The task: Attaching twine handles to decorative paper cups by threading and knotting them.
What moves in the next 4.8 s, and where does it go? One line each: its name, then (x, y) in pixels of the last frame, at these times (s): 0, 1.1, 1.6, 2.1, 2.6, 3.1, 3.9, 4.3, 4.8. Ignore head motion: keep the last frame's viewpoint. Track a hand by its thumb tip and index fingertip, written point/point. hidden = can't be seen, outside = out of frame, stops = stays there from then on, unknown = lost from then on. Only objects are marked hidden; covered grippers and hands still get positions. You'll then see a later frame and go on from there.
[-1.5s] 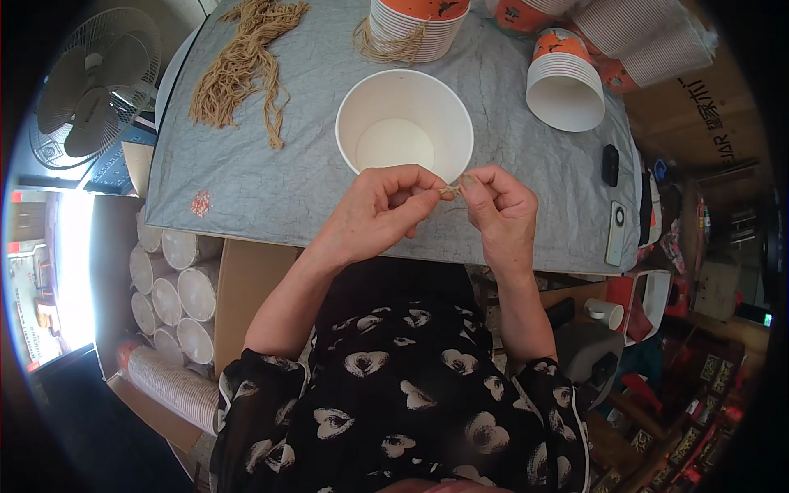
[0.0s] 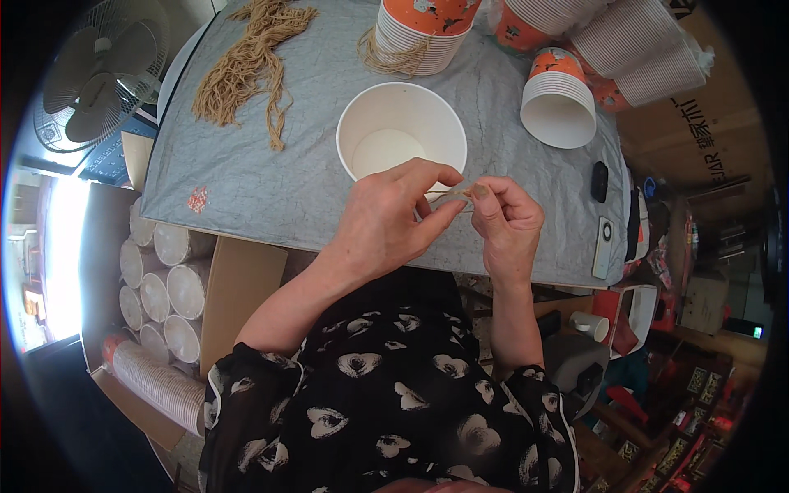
orange patterned paper cup with white interior: (401, 136) (402, 142) (379, 128) (381, 128) (381, 128) (381, 128) (381, 128) (381, 128) (408, 140)
piece of brown twine: (466, 195) (492, 209) (504, 198) (501, 223) (490, 234) (504, 209) (430, 230) (474, 210) (442, 116)
left hand: (452, 208)/(452, 182) (394, 209)/(400, 194) (407, 187)/(402, 173) (474, 272)/(479, 238) (455, 255)/(458, 253) (409, 225)/(407, 222) (420, 242)/(418, 236) (371, 219)/(374, 199) (399, 223)/(409, 180)
right hand: (479, 190)/(469, 187) (573, 228)/(567, 222) (575, 241)/(565, 228) (522, 235)/(507, 225) (513, 224)/(498, 218) (519, 213)/(511, 205) (438, 241)/(429, 242) (490, 213)/(486, 213) (452, 116)/(444, 122)

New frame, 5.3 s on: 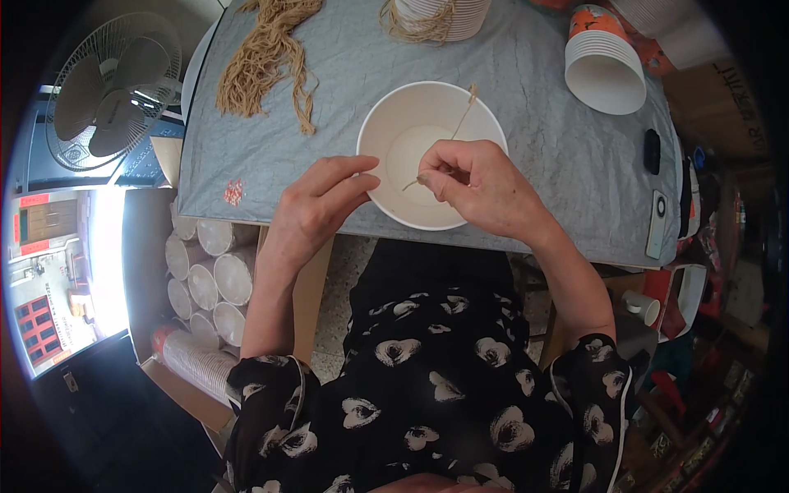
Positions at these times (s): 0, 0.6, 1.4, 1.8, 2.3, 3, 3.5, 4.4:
orange patterned paper cup with white interior: (425, 148) (433, 139) (438, 133) (427, 98) (431, 107) (432, 105) (430, 102) (437, 102)
piece of brown twine: (454, 136) (451, 139) (449, 135) (440, 108) (431, 107) (438, 106) (436, 106) (452, 126)
left hand: (367, 197)/(370, 180) (376, 216)/(385, 198) (377, 206)/(389, 194) (398, 176)/(410, 163) (409, 175)/(437, 161) (417, 172)/(443, 159) (421, 176)/(445, 162) (445, 195)/(453, 185)
right hand: (429, 177)/(433, 185) (439, 194)/(443, 194) (437, 201)/(439, 195) (455, 174)/(424, 142) (468, 189)/(459, 149) (452, 177)/(439, 175) (457, 169)/(450, 175) (484, 188)/(463, 198)

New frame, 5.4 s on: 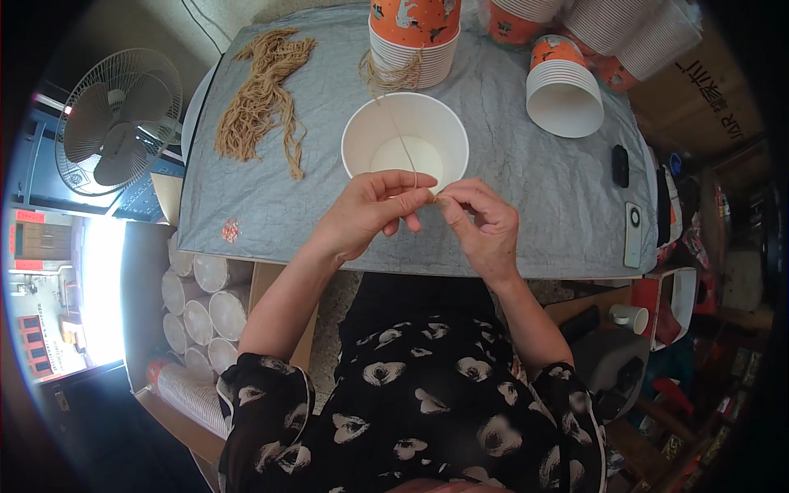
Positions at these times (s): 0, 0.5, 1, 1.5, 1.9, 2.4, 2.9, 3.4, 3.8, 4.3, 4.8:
orange patterned paper cup with white interior: (404, 145) (404, 145) (404, 145) (433, 164) (432, 147) (433, 143) (430, 150) (432, 149) (434, 144) (442, 152) (440, 155)
piece of brown twine: (413, 170) (395, 175) (399, 181) (414, 181) (425, 151) (441, 160) (438, 162) (441, 164) (444, 165) (437, 165) (438, 162)
left hand: (424, 194)/(429, 184) (402, 199)/(415, 184) (378, 162)/(407, 165) (394, 168)/(417, 191) (414, 161)/(433, 180) (421, 166)/(442, 179) (422, 173)/(429, 172) (429, 177)/(430, 169) (435, 175)/(436, 165) (435, 174)/(432, 163) (423, 174)/(420, 163)
right hand: (445, 204)/(442, 197) (413, 203)/(413, 197) (419, 207)/(416, 196) (425, 177)/(427, 172) (448, 138)/(446, 140) (454, 153)/(454, 157) (450, 147)/(447, 152) (446, 147)/(446, 151) (444, 149)/(449, 159) (438, 155)/(446, 165) (454, 155)/(448, 153)

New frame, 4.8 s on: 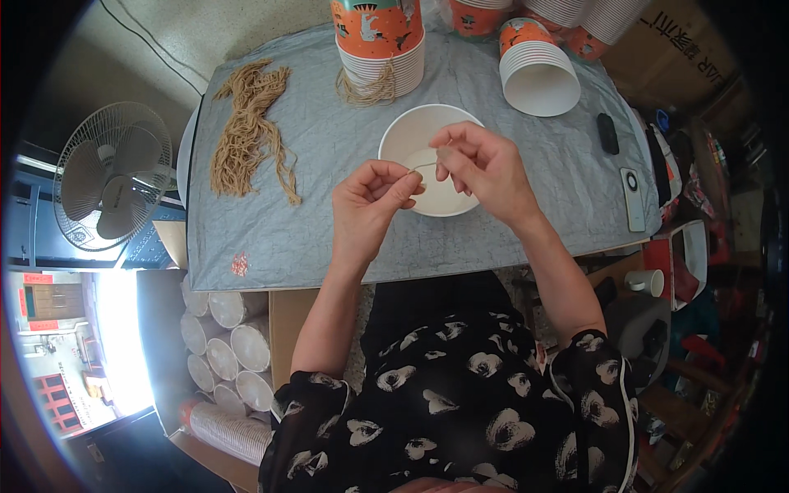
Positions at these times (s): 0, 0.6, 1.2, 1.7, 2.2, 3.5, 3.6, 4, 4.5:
orange patterned paper cup with white interior: (429, 158) (438, 154) (440, 156) (443, 156) (439, 159) (446, 165) stops
piece of brown twine: (425, 165) (426, 171) (428, 171) (434, 176) (436, 179) (432, 184) (430, 183) (434, 183) (437, 184)
left hand: (413, 179)/(408, 169) (413, 179)/(411, 171) (416, 183)/(415, 172) (429, 189)/(426, 176) (422, 186)/(423, 177) (422, 188)/(417, 182) (422, 188)/(419, 183) (425, 189)/(422, 184) (428, 189)/(424, 186)
right hand: (439, 155)/(433, 154) (428, 192)/(431, 180) (433, 187)/(432, 181) (438, 176)/(435, 177) (442, 161)/(433, 164) (444, 173)/(435, 177) (440, 177)/(434, 179) (438, 175)/(439, 182) (438, 175)/(442, 186)

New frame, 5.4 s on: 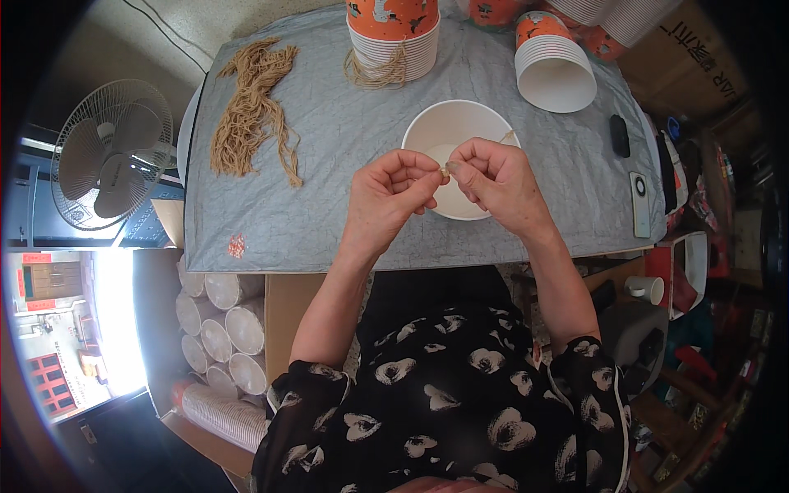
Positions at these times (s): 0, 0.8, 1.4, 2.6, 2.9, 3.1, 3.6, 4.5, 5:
orange patterned paper cup with white interior: (460, 154) (462, 154) (476, 153) (532, 29) outside outside outside outside outside
piece of brown twine: (445, 171) (456, 160) (503, 157) (414, 26) outside outside (371, 34) (384, 58) (380, 64)
left hand: (437, 174)/(436, 167) (444, 170)/(449, 150) (453, 194)/(452, 191) (379, 14)/outside outside outside (337, 7)/(342, 30) (358, 37)/(356, 52) (341, 41)/(342, 49)
right hand: (452, 162)/(452, 172) (465, 148)/(465, 158) (553, 125)/(545, 125) (604, 58)/(599, 5) unknown

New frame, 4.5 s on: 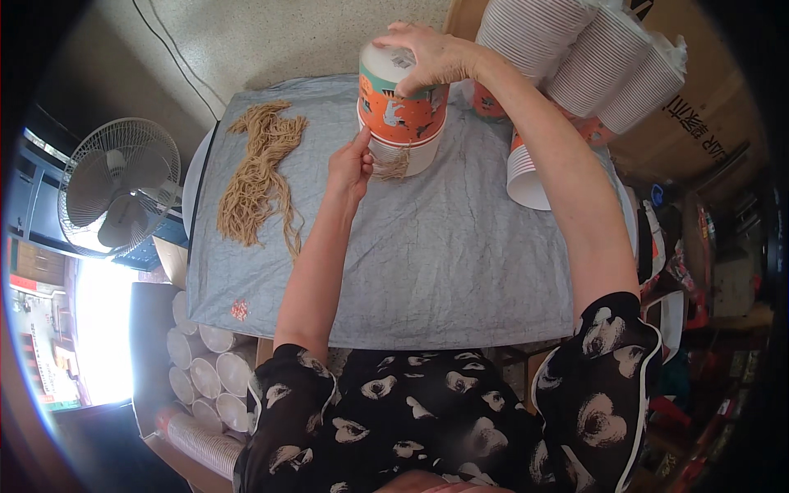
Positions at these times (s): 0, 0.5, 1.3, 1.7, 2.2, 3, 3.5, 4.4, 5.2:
orange patterned paper cup with white interior: (528, 190) (528, 190) (528, 190) (540, 186) (531, 185) (495, 251) (452, 276) (443, 280) (455, 282)
left hand: (365, 129)/(362, 144) (349, 127)/(348, 136) (337, 105)/(331, 112) (451, 192)/(448, 188) (508, 168)/(503, 164) (454, 236)/(451, 219) (407, 282)/(410, 261) (419, 255)/(422, 249) (407, 246)/(425, 251)

